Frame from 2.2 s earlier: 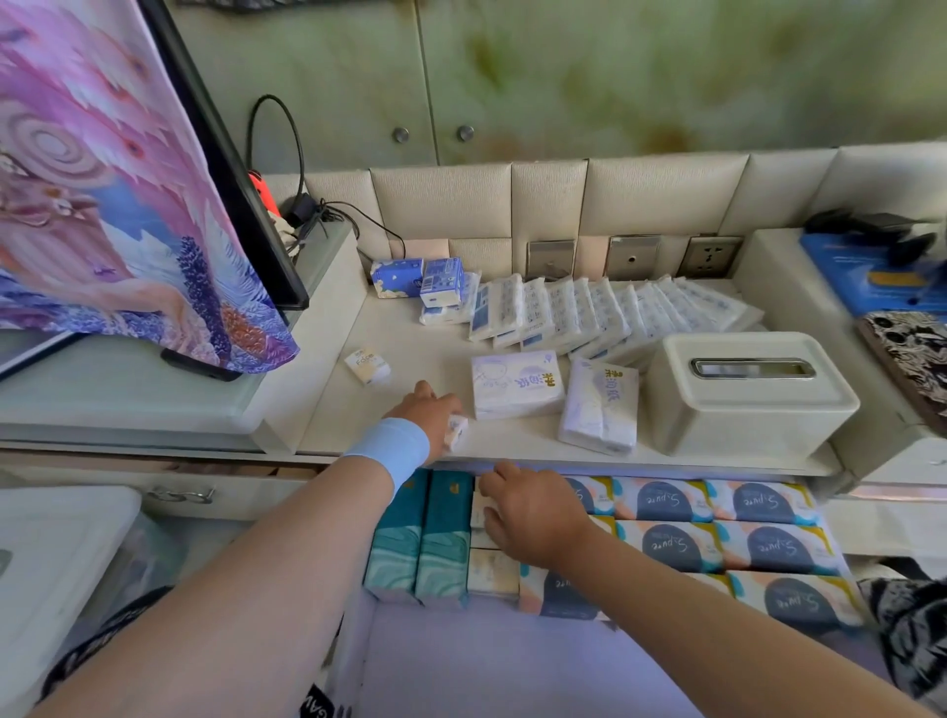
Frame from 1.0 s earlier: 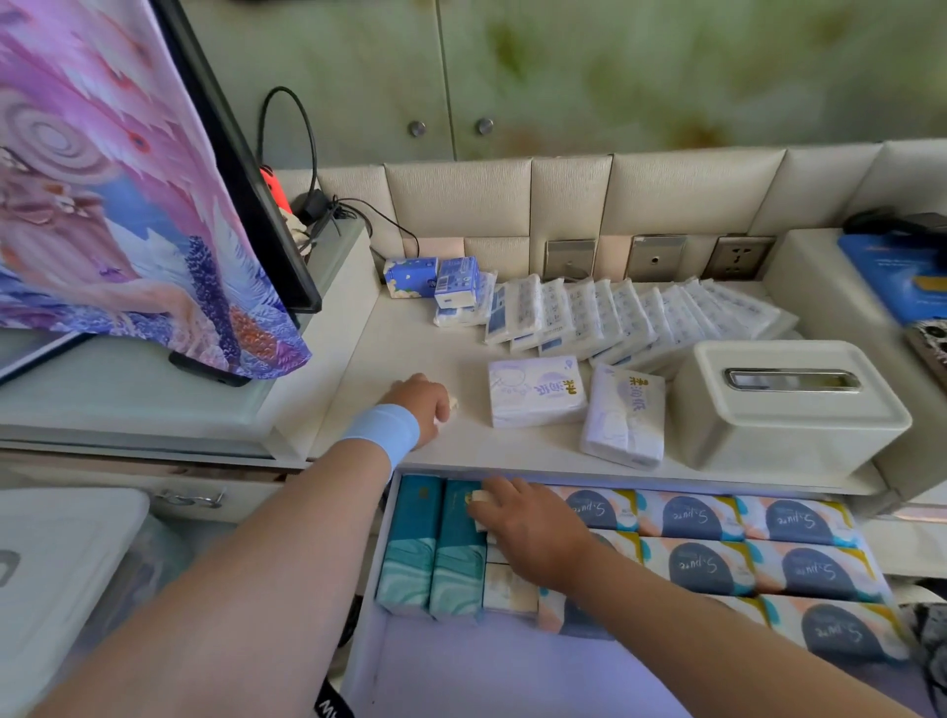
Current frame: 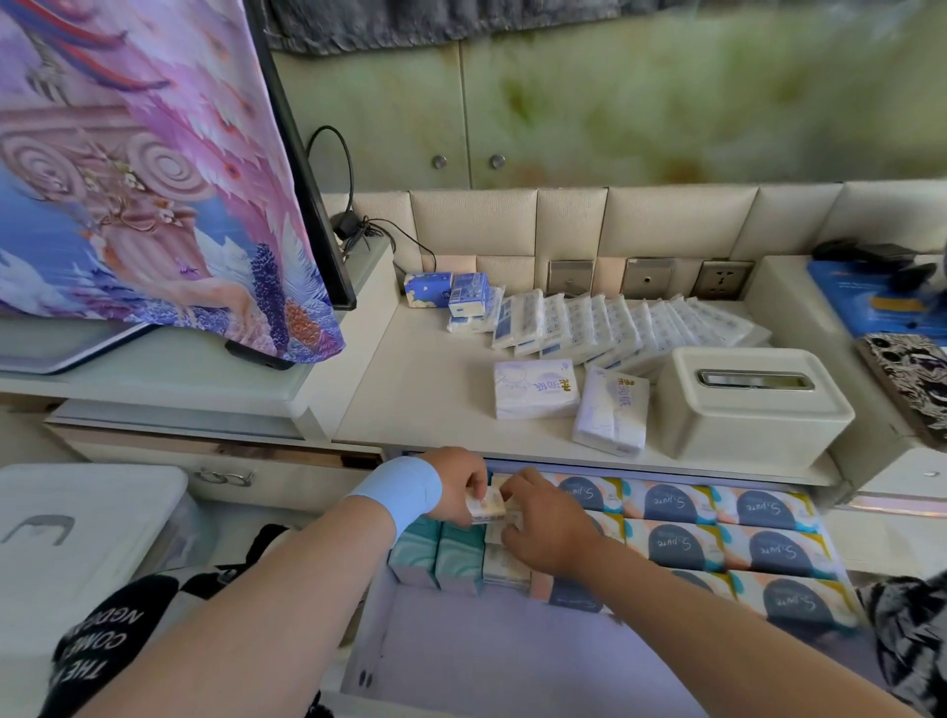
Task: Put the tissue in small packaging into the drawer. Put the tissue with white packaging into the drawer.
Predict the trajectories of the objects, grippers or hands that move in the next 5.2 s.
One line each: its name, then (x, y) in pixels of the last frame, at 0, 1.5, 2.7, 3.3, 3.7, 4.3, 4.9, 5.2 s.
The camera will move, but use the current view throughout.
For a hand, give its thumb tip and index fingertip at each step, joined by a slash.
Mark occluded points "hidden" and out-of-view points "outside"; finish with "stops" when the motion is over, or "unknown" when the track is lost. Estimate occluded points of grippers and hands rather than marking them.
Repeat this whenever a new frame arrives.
small cream tissue pack: (487, 505) hidden (513, 484) stops
white and lilac tissue pack: (613, 410) (613, 410) (576, 446) (499, 583) (466, 641) (417, 640) stops
left hand: (468, 519)/(478, 495) (541, 488)/(540, 462) (572, 469)/(555, 439) (500, 553)/(502, 504) (426, 591)/(450, 540) (444, 565)/(452, 524) (511, 398)/(498, 376) (514, 390)/(474, 367)
right hand: (505, 526)/(502, 497) (599, 481)/(587, 454) (584, 495)/(590, 421) (510, 578)/(514, 557) (490, 644)/(500, 641) (469, 595)/(457, 586) (556, 431)/(560, 374) (561, 404)/(539, 374)

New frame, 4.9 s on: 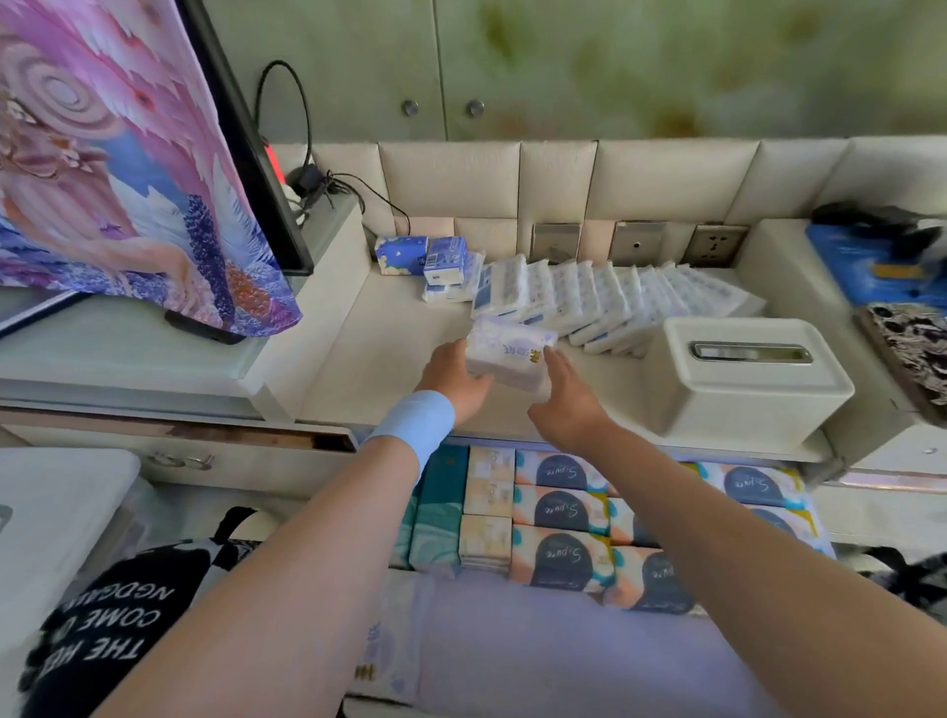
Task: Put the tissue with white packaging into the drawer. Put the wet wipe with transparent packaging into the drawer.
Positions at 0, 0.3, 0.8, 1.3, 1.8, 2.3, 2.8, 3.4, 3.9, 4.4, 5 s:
white and lilac tissue pack: (509, 354) (504, 356) (511, 382) (458, 490) (408, 618) (387, 629) (384, 608) stops
clear wet wipe packet: (487, 290) (487, 290) (487, 290) (487, 290) (487, 290) (487, 290) (487, 290) (487, 290) (487, 290) (496, 314) (481, 337)
clear wet wipe packet: (537, 292) (537, 292) (537, 292) (537, 292) (537, 292) (537, 292) (537, 292) (537, 292) (537, 292) (529, 305) (520, 312)
clear wet wipe packet: (564, 296) (564, 296) (564, 296) (564, 296) (564, 296) (564, 296) (564, 296) hidden hidden (553, 329) (539, 352)
clear wet wipe packet: (587, 299) (587, 299) (587, 299) (587, 299) (587, 299) (587, 299) (587, 299) hidden hidden hidden (567, 365)
small blue tissue pack: (445, 259) (445, 259) (445, 259) (445, 259) (445, 259) (445, 259) (445, 259) (445, 259) (445, 259) (449, 286) (451, 289)
flat whitish wet wipe packet: (453, 287) (453, 287) (453, 287) (453, 287) (453, 287) (453, 287) (453, 287) (453, 287) (453, 287) (448, 314) (452, 319)
left hand: (490, 373)/(477, 349) (494, 364)/(451, 340) (490, 385)/(478, 359) (445, 458)/(445, 427) (395, 596)/(411, 542) (390, 629)/(407, 532) (409, 576)/(418, 516) (478, 345)/(472, 308) (511, 306)/(492, 270) (523, 333)/(507, 332) (493, 336)/(479, 301)
right hand: (538, 408)/(543, 346) (543, 379)/(521, 347) (522, 408)/(550, 348) (464, 506)/(467, 500) (420, 641)/(428, 642) (413, 641)/(422, 628) (443, 577)/(433, 571) (547, 324)/(546, 302) (524, 312)/(553, 276) (552, 317)/(566, 279) (546, 311)/(574, 324)

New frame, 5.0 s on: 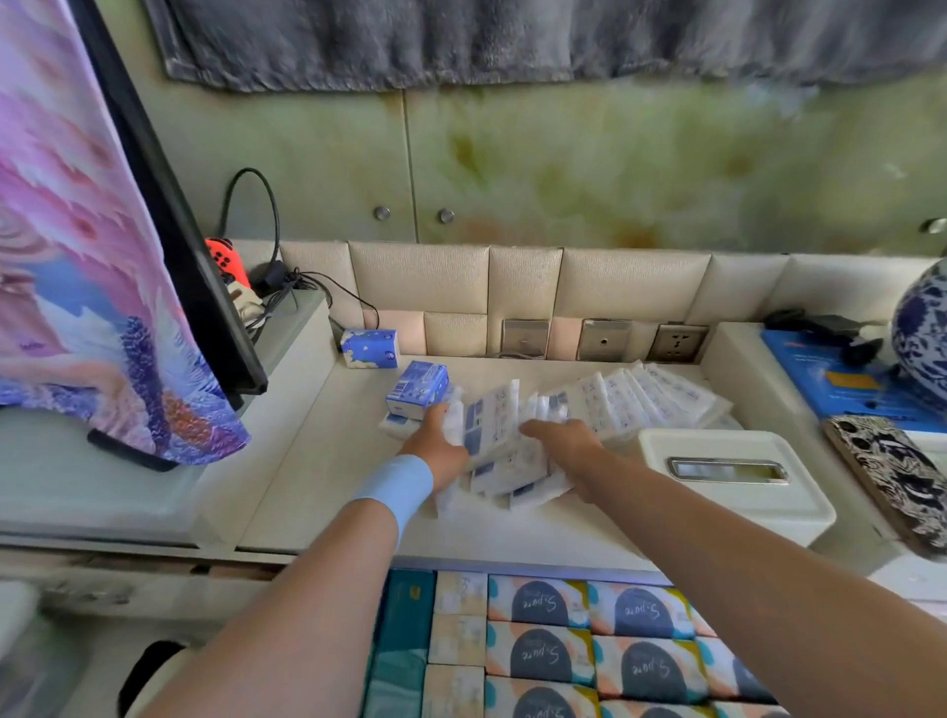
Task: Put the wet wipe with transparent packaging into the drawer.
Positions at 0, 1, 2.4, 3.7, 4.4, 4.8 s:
clear wet wipe packet: (450, 444) (448, 524) outside outside outside outside
clear wet wipe packet: hidden (459, 537) (482, 711) outside outside outside
clear wet wipe packet: (491, 420) (494, 488) stops
clear wet wipe packet: (512, 462) (547, 502) stops
clear wet wipe packet: (542, 484) (595, 560) stops
left hand: (463, 448)/(448, 407) (435, 515)/(461, 479) (413, 686)/(440, 678) outside outside outside
right hand: (518, 422)/(547, 431) (599, 485)/(604, 438) outside outside/(600, 717) outside outside

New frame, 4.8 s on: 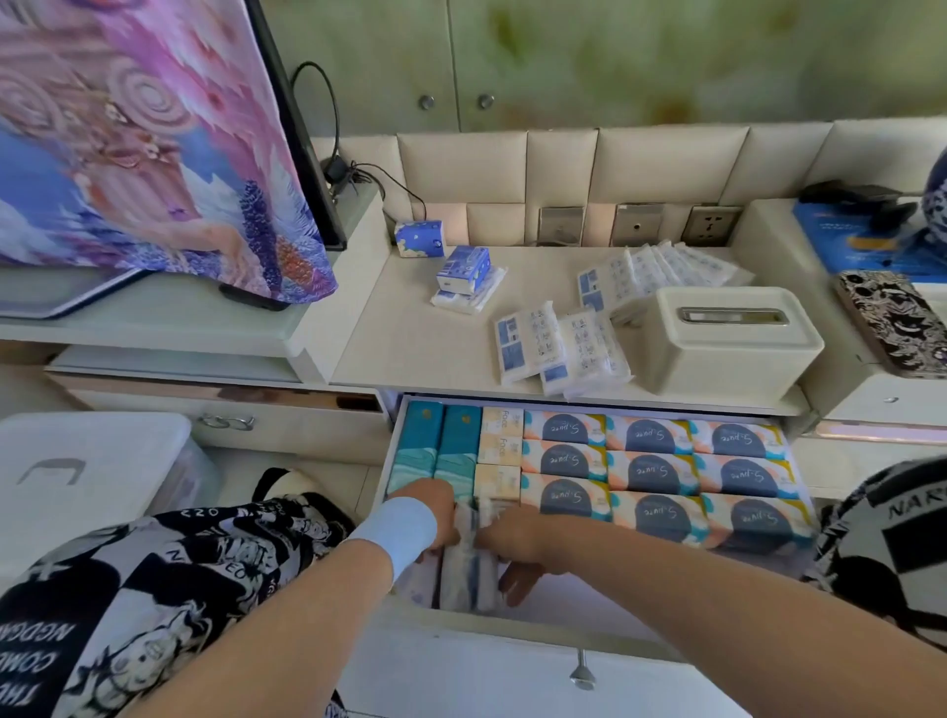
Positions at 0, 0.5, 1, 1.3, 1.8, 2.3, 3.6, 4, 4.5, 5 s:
clear wet wipe packet: (457, 563) (452, 565) (444, 573) (436, 561) stops
clear wet wipe packet: (487, 560) (478, 558) (466, 560) (465, 565) (478, 549) (515, 558) (463, 559) stops
clear wet wipe packet: (528, 342) (528, 342) (528, 342) (528, 342) (528, 342) (528, 342) (528, 342) (541, 326) (534, 338) (484, 362)
clear wet wipe packet: (576, 354) (576, 354) (576, 354) (576, 354) (576, 354) (576, 354) (576, 354) (572, 348) (559, 332) (535, 359)
left hand: (450, 531)/(439, 524) (428, 515)/(445, 511) (443, 559)/(468, 503) (471, 523)/(467, 487) (471, 507)/(481, 487) (467, 573)/(489, 541) (481, 477)/(490, 469) (546, 342)/(535, 323) (547, 338)/(520, 303) (499, 343)/(489, 333)
right hand: (482, 544)/(495, 549) (497, 555)/(481, 525) (487, 553)/(478, 539) (486, 564)/(473, 530) (504, 494)/(511, 556) (536, 546)/(538, 539) (514, 463)/(510, 470) (598, 341)/(606, 328) (555, 359)/(564, 350) (551, 367)/(542, 355)

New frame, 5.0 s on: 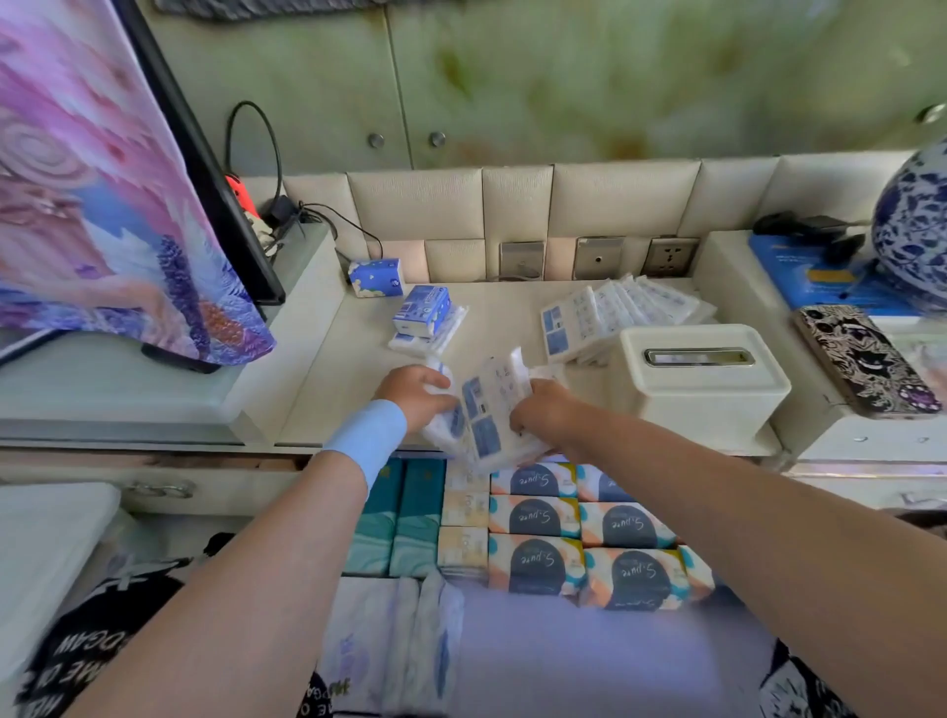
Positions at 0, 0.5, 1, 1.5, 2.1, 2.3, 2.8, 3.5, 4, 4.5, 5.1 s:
clear wet wipe packet: (445, 415) (479, 600) (446, 652) (436, 653) (437, 644) stops
clear wet wipe packet: (499, 410) (539, 535) (535, 632) (462, 642) stops
clear wet wipe packet: (552, 436) (552, 436) (552, 436) (552, 436) (552, 436) (552, 436) (535, 417) (522, 638) (467, 655) (468, 658) (477, 639)
left hand: (458, 396)/(449, 384) (477, 571)/(484, 522) (446, 619)/(453, 568) (445, 585)/(458, 563) (471, 535)/(471, 510) (488, 440)/(492, 419) (523, 435)/(507, 391) (479, 588)/(478, 570) (449, 601)/(465, 562) (460, 628)/(474, 581) (504, 398)/(504, 373)
right hand: (514, 421)/(505, 407) (541, 519)/(538, 515) (525, 617)/(534, 578) (477, 613)/(482, 604) (515, 481)/(509, 485) (558, 424)/(553, 401) (535, 419)/(535, 423) (521, 593)/(535, 593) (480, 623)/(474, 620) (482, 644)/(465, 625) (551, 379)/(538, 375)

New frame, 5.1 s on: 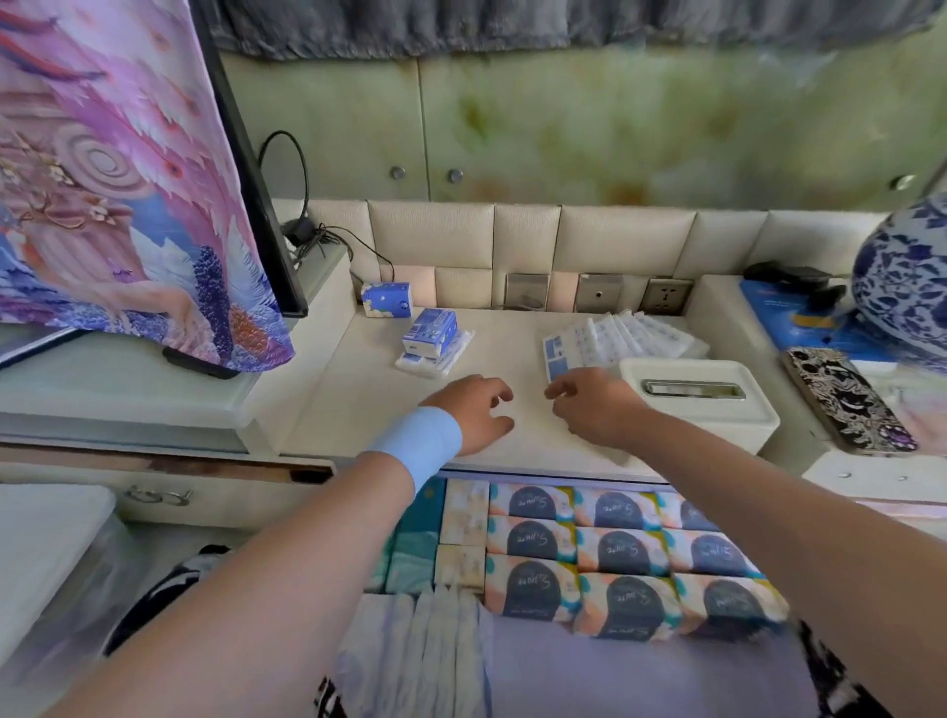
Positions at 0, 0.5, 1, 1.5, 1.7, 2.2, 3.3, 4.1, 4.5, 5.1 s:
bunch of clear wet wipe packets: (583, 346) (586, 344) (554, 360) (527, 384) (522, 414) (513, 511) (491, 535) (543, 595) (546, 587) (517, 595)
clear wet wipe packet with blue label: hidden hidden (620, 342) (587, 351) stops
left hand: (511, 416)/(510, 393) (556, 358)/(550, 335) (535, 360)/(532, 321) (509, 384)/(512, 343) (503, 412)/(508, 359) (503, 499)/(504, 448) (455, 518)/(462, 476) (499, 578)/(523, 546) (488, 552)/(502, 529) (439, 511)/(456, 492)
right hand: (556, 400)/(543, 396) (584, 352)/(637, 314) (527, 356)/(579, 322) (514, 374)/(555, 350) (506, 406)/(555, 371) (498, 506)/(546, 474) (524, 526)/(524, 524) (605, 565)/(601, 559) (607, 544)/(613, 556) (566, 623)/(563, 606)

